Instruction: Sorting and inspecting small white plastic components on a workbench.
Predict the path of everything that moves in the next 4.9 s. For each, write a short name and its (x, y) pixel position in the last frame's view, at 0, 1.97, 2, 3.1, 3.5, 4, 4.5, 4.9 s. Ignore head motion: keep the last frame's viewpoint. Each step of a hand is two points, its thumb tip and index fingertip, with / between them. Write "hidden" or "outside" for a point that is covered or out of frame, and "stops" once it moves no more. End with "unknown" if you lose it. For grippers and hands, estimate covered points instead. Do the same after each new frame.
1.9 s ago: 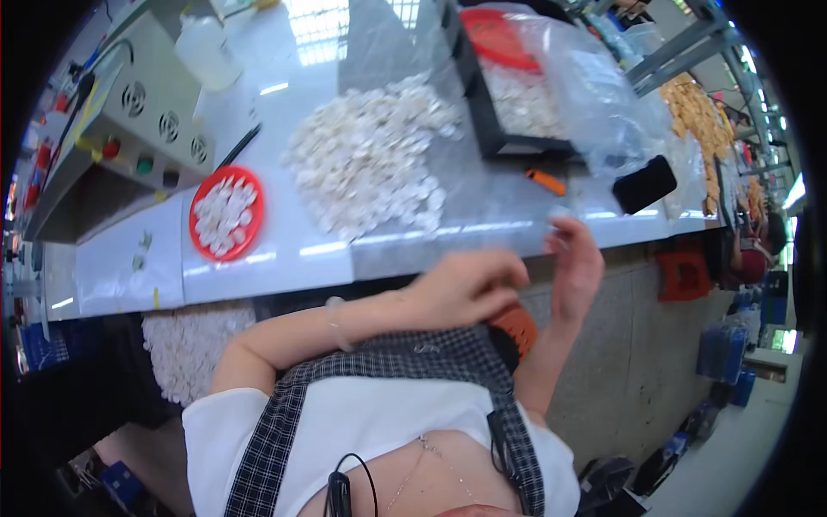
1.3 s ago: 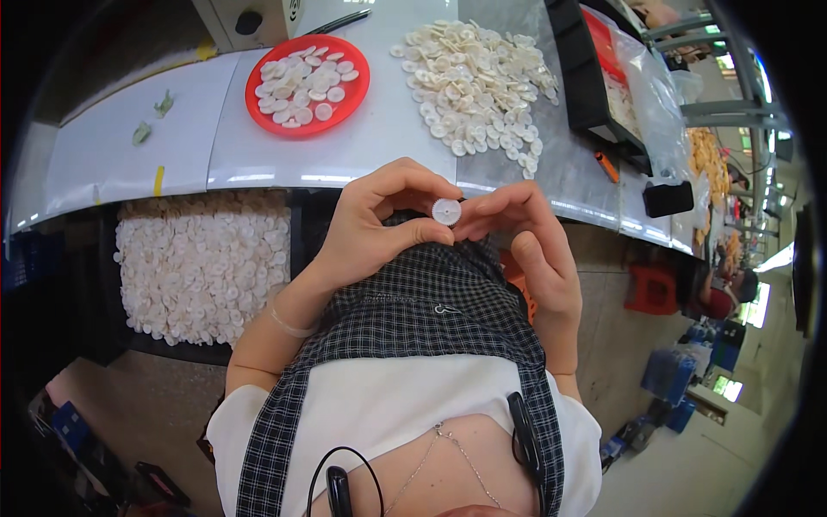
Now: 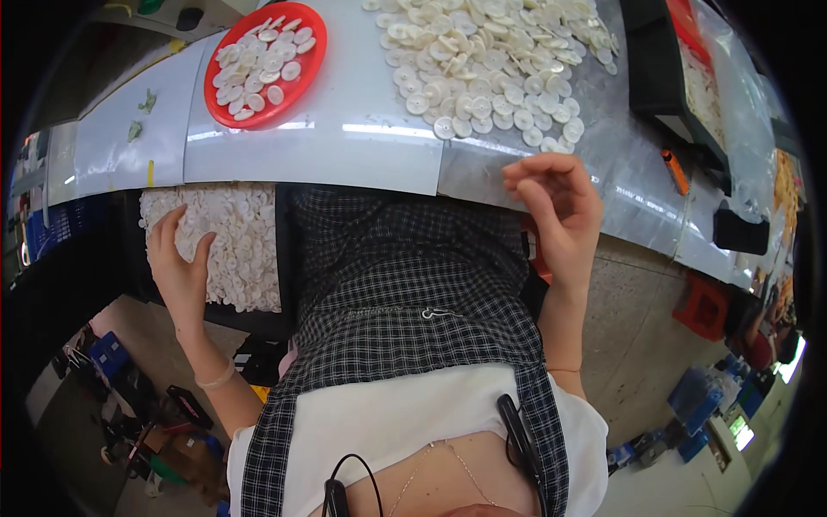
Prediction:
white plastic gear: hidden (409, 159) (406, 157) (396, 133) (392, 123) hidden hidden hidden
white plastic gear: hidden (462, 157) (461, 158) hidden hidden (531, 159) (519, 167) (540, 168)
white plastic gear: hidden hidden hidden (466, 117) (437, 117) (391, 123) (391, 142) (367, 126)
white plastic gear: hidden hidden hidden (484, 112) (483, 111) (482, 121) (464, 133) (451, 139)
left hand: (204, 227)/(190, 208) (403, 178)/(395, 139) (402, 175)/(394, 138) (455, 129)/(457, 111) (431, 122)/(430, 118) (368, 124)/(420, 125) (377, 136)/(387, 156) (341, 118)/(366, 115)
right hand: (519, 188)/(521, 164) (452, 179)/(450, 135) (450, 181)/(450, 136) (482, 130)/(489, 100) (479, 127)/(485, 103) (478, 137)/(499, 92) (463, 151)/(495, 97) (446, 160)/(490, 98)

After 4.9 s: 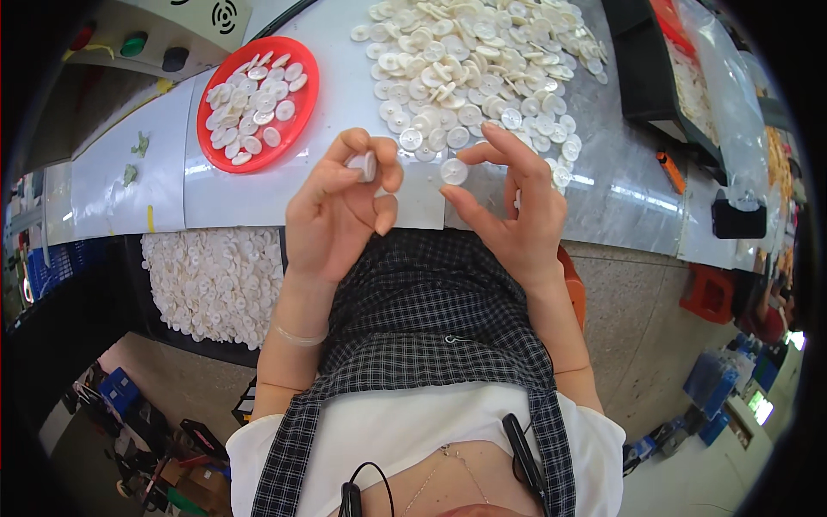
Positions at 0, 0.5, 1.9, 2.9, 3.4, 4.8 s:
white plastic gear: (543, 191) (571, 192) (497, 199) (539, 193) hidden (528, 183)
white plastic gear: (368, 165) hidden (385, 181) (389, 179) hidden hidden
white plastic gear: (454, 171) (567, 177) (502, 186) (546, 172) hidden hidden
white plastic gear: (411, 138) (410, 138) (433, 169) (441, 169) (393, 142) (391, 173)
white plastic gear: hidden (484, 151) (507, 149) (548, 157) hidden (509, 173)
left hand: (341, 159)/(367, 154) (411, 174)/(401, 158) (436, 189)/(428, 158) (438, 192)/(428, 155) (390, 156)/(394, 132) (407, 165)/(426, 152)
right hand: (449, 191)/(490, 126) (572, 182)/(577, 121) (526, 145)/(498, 133) (590, 147)/(553, 131) (561, 139)/(542, 132) (471, 180)/(489, 140)

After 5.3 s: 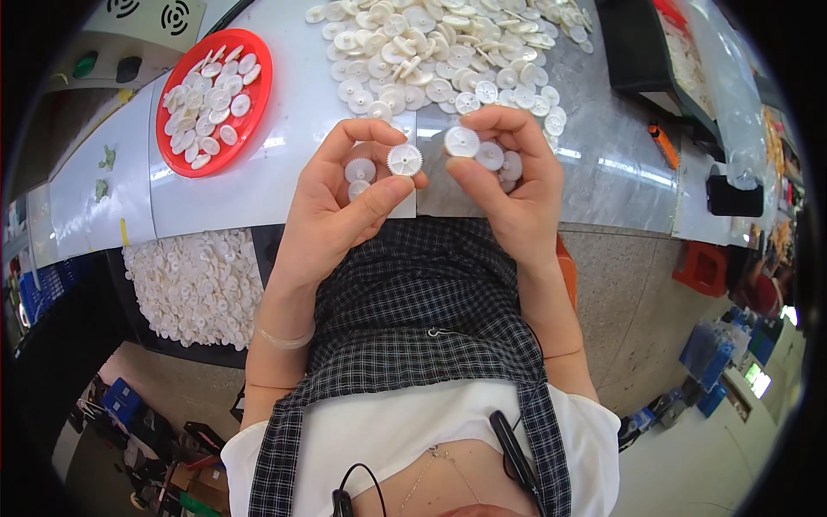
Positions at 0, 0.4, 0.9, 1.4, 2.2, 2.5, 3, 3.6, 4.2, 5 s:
white plastic gear: (510, 165) (510, 192) hidden hidden hidden hidden hidden hidden hidden hidden
white plastic gear: (488, 156) (515, 174) hidden hidden hidden hidden hidden hidden hidden hidden
white plastic gear: (404, 160) (409, 164) (367, 139) hidden hidden hidden hidden hidden hidden hidden
white plastic gear: (461, 142) (518, 152) hidden hidden hidden hidden hidden hidden hidden hidden
white plastic gear: hidden hidden hidden (438, 89) (437, 158) (437, 169) (433, 162) (438, 161) hidden hidden
left hand: (404, 182)/(397, 140) (410, 185)/(403, 144) (358, 142)/(377, 121) (429, 120)/(429, 84) (430, 174)/(450, 146) (428, 184)/(446, 158) (423, 170)/(454, 158) (427, 162)/(454, 167) (258, 105)/(225, 76) (378, 108)/(365, 104)
right hand: (453, 158)/(466, 120) (558, 147)/(504, 132) (559, 121)/(527, 115) (466, 122)/(472, 92) (448, 188)/(463, 153) (439, 200)/(450, 162) (434, 193)/(452, 157) (424, 196)/(466, 164) (515, 100)/(523, 85) (442, 105)/(448, 74)

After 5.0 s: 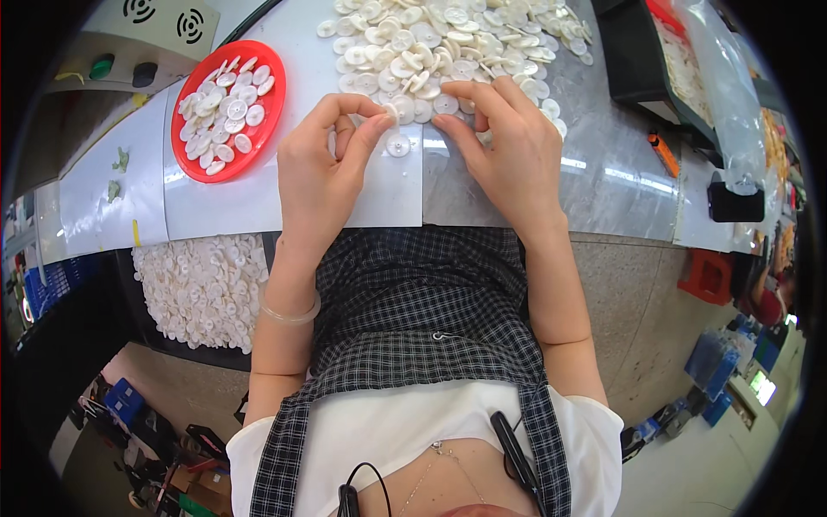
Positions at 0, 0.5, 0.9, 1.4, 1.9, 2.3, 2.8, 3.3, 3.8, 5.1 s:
white plastic gear: (392, 116) (358, 145) (353, 146) (315, 158) (305, 166) hidden hidden hidden hidden hidden
white plastic gear: (445, 105) (452, 122) (488, 128) (448, 144) (496, 138) hidden hidden hidden hidden hidden
white plastic gear: hidden (395, 121) (395, 121) (395, 121) (395, 121) (399, 121) (366, 126) (382, 139) (360, 154) hidden
white plastic gear: hidden (420, 134) (420, 134) (420, 134) (420, 134) (417, 134) (452, 136) (451, 138) (459, 148) (476, 121)
left hand: (387, 122)/(375, 118) (343, 145)/(382, 144) (337, 142)/(367, 155) (305, 114)/(340, 138) (296, 117)/(341, 120) (395, 133)/(384, 122) (349, 128)/(387, 129) (361, 139)/(405, 138) (337, 141)/(375, 156) (412, 127)/(393, 101)
right hand: (448, 119)/(453, 89) (449, 130)/(460, 116) (476, 130)/(476, 120) (431, 162)/(420, 121) (458, 146)/(462, 122) (435, 143)/(437, 132) (467, 138)/(442, 134) (469, 138)/(424, 139) (477, 143)/(434, 150) (489, 114)/(457, 120)

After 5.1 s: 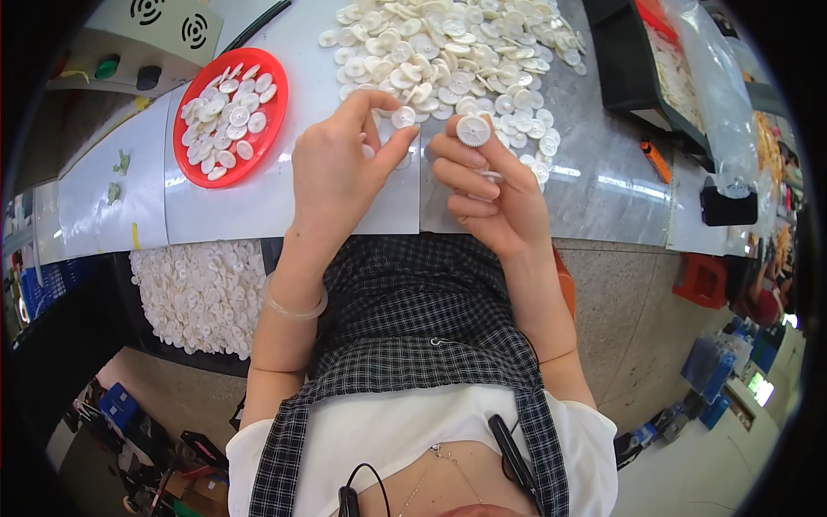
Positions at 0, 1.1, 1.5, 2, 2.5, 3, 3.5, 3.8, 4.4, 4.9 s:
white plastic gear: (403, 159) (403, 159) (397, 158) (449, 140) (457, 136) (470, 153) (497, 182) (501, 159) hidden hidden
white plastic gear: (473, 131) (496, 173) hidden hidden hidden hidden hidden hidden hidden hidden
white plastic gear: (403, 118) (376, 154) (279, 158) hidden hidden hidden hidden hidden hidden hidden
white plastic gear: hidden (369, 120) (369, 120) (375, 118) (363, 136) (369, 139) (263, 115) hidden hidden hidden
white plastic gear: hidden (355, 112) (355, 112) (355, 112) (355, 112) (355, 112) (355, 112) (355, 112) (329, 134) (341, 133)
white plastic gear: hidden hidden hidden hidden hidden hidden (420, 112) (420, 112) (393, 125) (432, 132)
left hand: (411, 135)/(393, 110) (386, 173)/(371, 139) (268, 129)/(290, 121) (371, 126)/(365, 118) (348, 131)/(377, 148) (353, 139)/(393, 142) (246, 120)/(272, 109) (323, 118)/(319, 107) (315, 133)/(351, 130) (330, 130)/(349, 150)
right hand: (486, 124)/(455, 129) (495, 134)/(466, 140) (413, 165)/(417, 153) (462, 132)/(431, 145) (468, 136)/(442, 141) (488, 140)/(456, 143) (514, 139)/(485, 163) (452, 140)/(453, 146) (400, 130)/(409, 121) (442, 129)/(427, 133)

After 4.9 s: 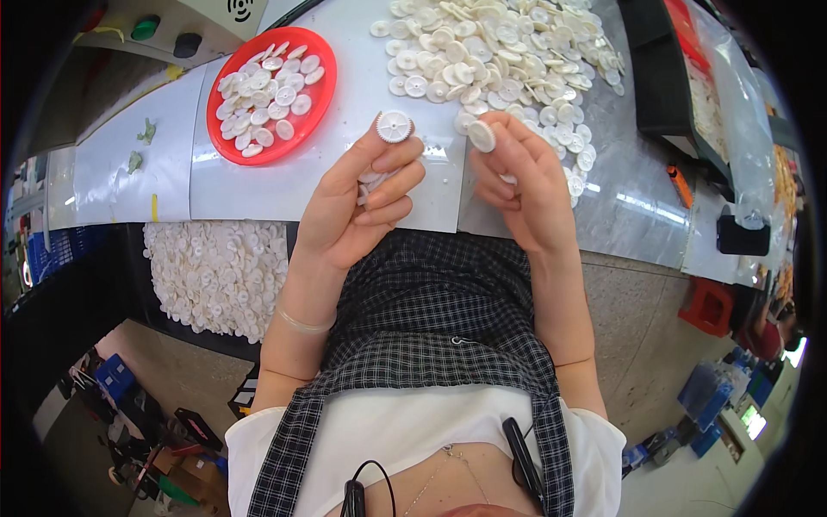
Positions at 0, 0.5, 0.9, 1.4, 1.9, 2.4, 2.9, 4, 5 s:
white plastic gear: (393, 125) (349, 155) (360, 141) hidden hidden hidden hidden hidden hidden
white plastic gear: (481, 136) (506, 139) (519, 159) hidden hidden hidden hidden hidden hidden
white plastic gear: (467, 121) (467, 121) (467, 121) (462, 123) (487, 134) (493, 139) (492, 149) (563, 161) hidden
white plastic gear: hidden (440, 92) (440, 92) (440, 95) (416, 125) (426, 134) (402, 156) hidden hidden
white plastic gear: hidden hidden hidden hidden hidden hidden (478, 122) (514, 139) (514, 140)
white plastic gear: hidden hidden hidden hidden hidden hidden hidden (457, 109) (443, 144)
left hand: (378, 121)/(398, 143) (337, 100)/(367, 125) (408, 115)/(405, 107) (432, 108)/(428, 96) (392, 119)/(431, 135) (404, 128)/(426, 150) (379, 108)/(400, 152) (455, 110)/(441, 103) (423, 133)/(453, 155)
right hand: (489, 134)/(472, 136) (512, 133)/(481, 138) (521, 138)/(503, 152) (476, 137)/(482, 130) (495, 133)/(488, 128) (502, 134)/(469, 142) (497, 140)/(470, 152) (519, 139)/(526, 135) (524, 127)/(497, 141)

